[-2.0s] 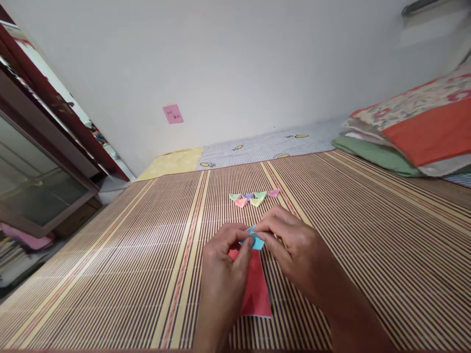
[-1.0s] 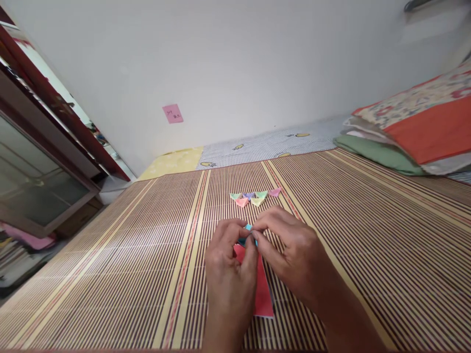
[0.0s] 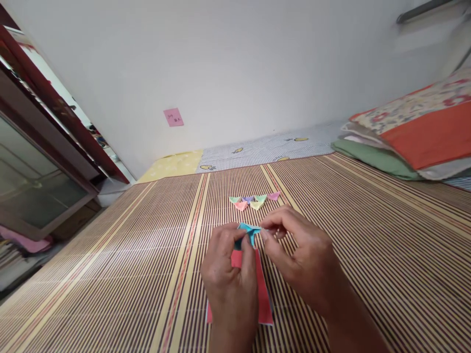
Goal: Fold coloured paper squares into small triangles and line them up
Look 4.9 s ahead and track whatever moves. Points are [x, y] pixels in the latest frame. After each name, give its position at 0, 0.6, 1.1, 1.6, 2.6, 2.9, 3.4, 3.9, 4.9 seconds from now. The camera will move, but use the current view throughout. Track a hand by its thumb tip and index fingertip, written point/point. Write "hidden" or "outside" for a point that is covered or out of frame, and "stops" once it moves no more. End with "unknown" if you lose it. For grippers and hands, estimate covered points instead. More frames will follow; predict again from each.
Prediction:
blue folded paper triangle: [248, 234] [257, 235] [262, 234] [255, 236] [243, 232] [246, 235] [254, 230] [240, 241] [294, 203]
left hand: [244, 236]/[253, 235] [250, 237]/[262, 237] [257, 241]/[273, 241] [249, 235]/[258, 239] [242, 233]/[248, 235] [243, 233]/[250, 234] [237, 224]/[233, 211] [226, 227]/[245, 212] [208, 227]/[218, 218]
right hand: [266, 230]/[263, 235] [270, 228]/[260, 233] [274, 224]/[273, 235] [266, 231]/[259, 232] [262, 227]/[261, 223] [259, 231]/[254, 238] [271, 224]/[268, 233] [256, 227]/[251, 233] [300, 200]/[299, 205]

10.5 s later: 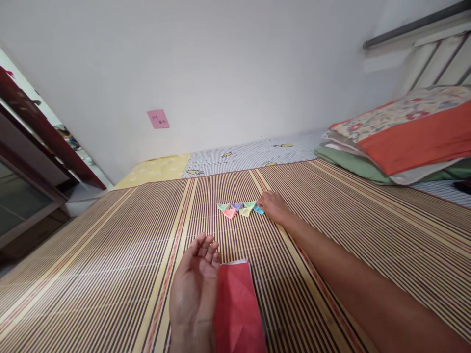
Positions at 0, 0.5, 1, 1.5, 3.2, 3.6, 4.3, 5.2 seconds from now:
red paper square: [233, 306] [233, 306] [233, 306] [233, 306] [219, 331] [261, 280] hidden hidden
left hand: [198, 242]/[202, 236] [197, 243]/[202, 236] [195, 242]/[199, 237] [184, 244]/[187, 238] unknown

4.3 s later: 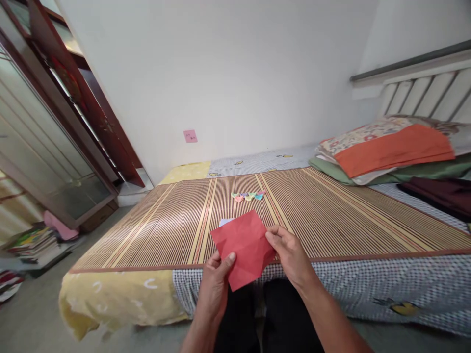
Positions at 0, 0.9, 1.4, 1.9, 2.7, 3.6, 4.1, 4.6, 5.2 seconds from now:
red paper square: [243, 248] [248, 271] [250, 288] [258, 272] [244, 202] [232, 191] [234, 189] stops
left hand: [236, 251]/[237, 243] [226, 257]/[230, 247] [241, 266]/[243, 267] [256, 270]/[257, 261] [245, 212]/[243, 217] [234, 195]/[234, 203] [235, 193]/[235, 196] [237, 193]/[237, 195] [242, 195]/[241, 197]
right hand: [264, 232]/[262, 236] [260, 249]/[258, 250] [258, 247]/[257, 263] [257, 240]/[256, 245] [246, 200]/[250, 206] [255, 192]/[253, 192] [250, 201]/[240, 199] [249, 193]/[252, 199] [251, 190]/[251, 198]

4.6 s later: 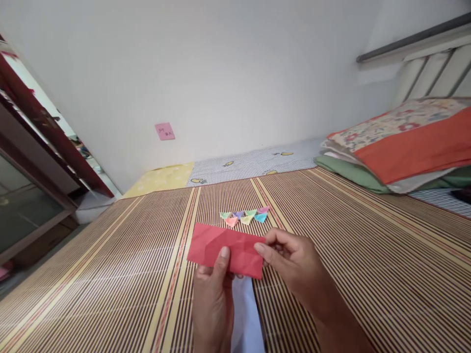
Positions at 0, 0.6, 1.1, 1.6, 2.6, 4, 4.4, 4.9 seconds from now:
red paper square: [227, 250] [229, 256] [231, 255] [234, 246] [223, 237] [215, 239] [217, 239] [224, 238]
left hand: [230, 247]/[229, 245] [240, 250]/[238, 249] [215, 247]/[221, 253] [232, 249]/[234, 254] [226, 250]/[230, 248] [219, 253]/[213, 254] [221, 251]/[217, 253] [225, 250]/[220, 248]
right hand: [256, 245]/[264, 259] [259, 239]/[260, 257] [259, 240]/[261, 256] [264, 235]/[256, 236] [252, 244]/[250, 255] [253, 244]/[260, 256] [248, 247]/[252, 265] [257, 243]/[255, 242]

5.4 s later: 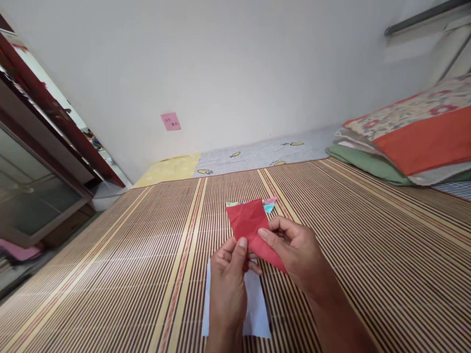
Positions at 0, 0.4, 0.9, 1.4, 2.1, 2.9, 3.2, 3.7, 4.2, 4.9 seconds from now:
red paper square: [253, 230] [261, 225] [251, 245] [242, 239] [250, 235] [250, 235] [256, 239] [262, 243] [236, 239] [240, 240]
left hand: [250, 236]/[255, 242] [238, 230]/[264, 254] [246, 237]/[248, 242] [240, 236]/[244, 231] [250, 239]/[258, 236] [252, 240]/[256, 238] [266, 247]/[266, 243] [272, 257]/[270, 252] [250, 242]/[247, 243] [252, 242]/[253, 245]
right hand: [260, 228]/[262, 238] [272, 227]/[271, 233] [283, 240]/[267, 222] [260, 250]/[249, 253] [259, 237]/[268, 247] [267, 234]/[272, 243] [264, 234]/[264, 244] [267, 237]/[270, 249] [252, 233]/[253, 236] [268, 228]/[276, 245]

